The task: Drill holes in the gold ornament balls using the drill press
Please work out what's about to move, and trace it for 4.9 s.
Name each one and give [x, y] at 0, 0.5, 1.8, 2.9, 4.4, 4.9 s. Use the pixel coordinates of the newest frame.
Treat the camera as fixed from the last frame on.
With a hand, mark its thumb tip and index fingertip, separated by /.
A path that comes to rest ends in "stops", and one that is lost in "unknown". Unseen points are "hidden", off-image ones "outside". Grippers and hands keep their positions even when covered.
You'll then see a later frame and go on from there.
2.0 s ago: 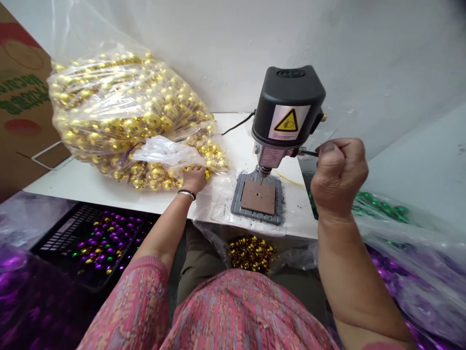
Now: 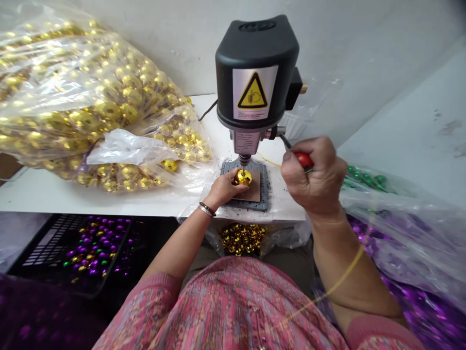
gold ornament ball: [243, 178] [241, 179] [239, 277] hidden hidden hidden
gold ornament ball: [170, 166] [170, 166] [170, 166] [226, 184] [243, 178] [244, 178]
drill press lever with red knob: [297, 156] [292, 162] [299, 132] [302, 128] [303, 144] [293, 162]
left hand: [247, 188]/[240, 168] [248, 188]/[242, 168] [183, 176]/[190, 169] [231, 191]/[225, 173] [247, 188]/[246, 172] [248, 188]/[246, 170]
right hand: [289, 151]/[289, 156] [286, 164]/[281, 163] [310, 112]/[306, 127] [312, 101]/[302, 122] [292, 140]/[295, 145] [286, 165]/[280, 160]

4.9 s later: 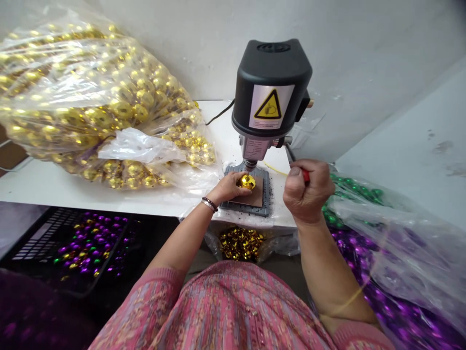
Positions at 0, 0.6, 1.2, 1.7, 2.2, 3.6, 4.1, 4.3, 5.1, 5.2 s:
gold ornament ball: [248, 183] [247, 183] [242, 201] hidden hidden hidden hidden hidden hidden hidden
large clear bag of gold balls: [96, 107] [96, 107] [96, 107] [102, 108] [107, 110] [106, 114] [98, 111] [96, 108] [97, 114] [97, 114]
drill press lever with red knob: [299, 170] [291, 178] [307, 142] [303, 143] [306, 147] [307, 155] stops
left hand: [251, 193]/[249, 175] [250, 193]/[250, 179] [241, 215]/[247, 186] unknown
right hand: [292, 172]/[286, 168] [289, 177]/[285, 176] [320, 126]/[311, 137] [309, 137]/[308, 144] [307, 143]/[307, 148] [304, 153]/[304, 154] stops

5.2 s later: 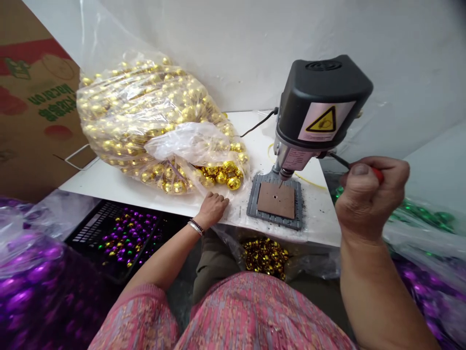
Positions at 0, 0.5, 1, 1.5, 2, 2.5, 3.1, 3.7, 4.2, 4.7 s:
gold ornament ball: [234, 182] [237, 182] [258, 191] [273, 189] [280, 191] [281, 191] [280, 192] [278, 193] [273, 243] hidden
drill press lever with red knob: [355, 169] [355, 168] [361, 160] [362, 118] [366, 118] [350, 175] [346, 183] [361, 151] stops
left hand: [223, 204]/[225, 205] [238, 189]/[236, 177] [261, 199]/[255, 182] [273, 196]/[269, 182] [280, 201]/[279, 181] [281, 202]/[278, 183] [281, 201]/[279, 183] [278, 204]/[279, 184] [239, 181]/[240, 178] [248, 175]/[244, 173]
right hand: [353, 169]/[352, 167] [352, 167]/[348, 168] [364, 150]/[354, 160] [369, 79]/[378, 97] [365, 85]/[383, 103] [343, 173]/[343, 175] [339, 182]/[336, 180] [375, 137]/[369, 151] [369, 138]/[367, 152] [363, 144]/[360, 153]

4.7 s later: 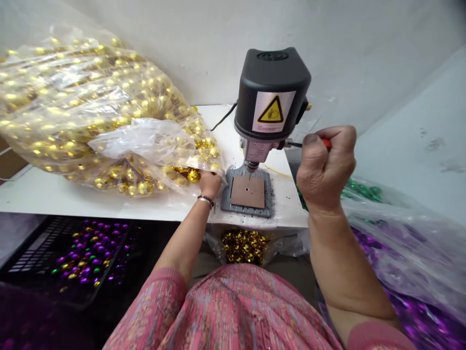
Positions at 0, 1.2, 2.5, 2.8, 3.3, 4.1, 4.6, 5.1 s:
gold ornament ball: hidden [243, 184] [249, 185] [250, 185] [249, 204] hidden hidden hidden
gold ornament ball: hidden [210, 177] [210, 177] [210, 177] [210, 177] [219, 187] [242, 185] [247, 184]
drill press lever with red knob: [309, 145] [309, 110] [299, 172] [303, 156] [312, 131] [311, 137] stops
left hand: [221, 171]/[217, 169] [249, 188]/[245, 178] [253, 193]/[248, 174] [253, 193]/[248, 175] [237, 213]/[248, 190] [222, 193]/[220, 176] [244, 190]/[242, 174] [247, 192]/[247, 176]
right hand: [309, 135]/[308, 143] [311, 76]/[323, 88] [290, 176]/[287, 174] [309, 151]/[300, 157] [324, 100]/[312, 120] [321, 108]/[312, 127] [317, 111]/[319, 130] [318, 113]/[320, 132]

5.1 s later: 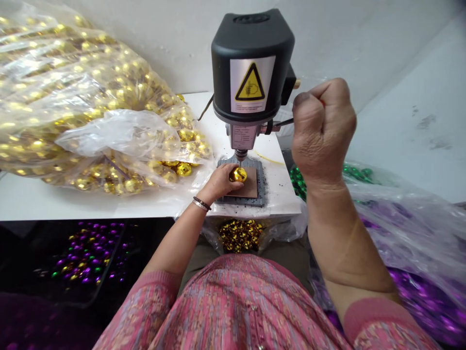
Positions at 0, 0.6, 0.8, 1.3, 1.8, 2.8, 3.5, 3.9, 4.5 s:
gold ornament ball: [239, 175] [240, 175] [241, 175] [241, 174] [240, 187] hidden hidden hidden hidden
gold ornament ball: [184, 169] [184, 169] [184, 169] [184, 169] [184, 169] [216, 180] [232, 176] [238, 173] [240, 175]
drill press lever with red knob: [296, 120] [294, 139] [292, 149] [284, 161] [297, 129] [294, 132] [300, 109] [302, 95] [302, 126]
left hand: [239, 183]/[239, 166] [242, 184]/[242, 166] [243, 184]/[242, 166] [243, 184]/[244, 170] [236, 200]/[241, 178] [217, 184]/[215, 172] [235, 185]/[230, 170] [237, 182]/[236, 166] [241, 184]/[242, 165]
right hand: [304, 88]/[307, 111] [287, 136]/[290, 142] [283, 149]/[284, 154] [277, 163]/[278, 163] [301, 112]/[299, 128] [299, 121]/[294, 133] [300, 72]/[311, 97] [301, 58]/[315, 75] [292, 114]/[300, 128]

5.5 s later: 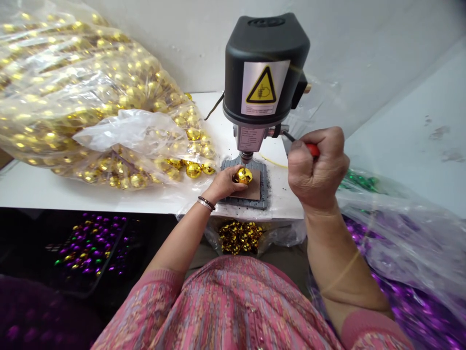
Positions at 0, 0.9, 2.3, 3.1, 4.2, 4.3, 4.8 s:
gold ornament ball: [194, 170] [194, 170] [194, 169] [231, 180] [238, 173] [239, 174] [244, 176]
drill press lever with red knob: [304, 146] [294, 161] [303, 139] [309, 121] [310, 91] [310, 91] [318, 100]
left hand: [244, 186]/[245, 166] [246, 186]/[247, 172] [198, 174]/[194, 164] [235, 187]/[229, 170] [240, 178]/[235, 167] [241, 180]/[237, 167] [245, 185]/[243, 166]
right hand: [293, 143]/[294, 149] [287, 164]/[287, 166] [305, 131]/[307, 139] [309, 95]/[315, 115] [314, 46]/[324, 66] [313, 44]/[325, 66] [309, 68]/[330, 86]

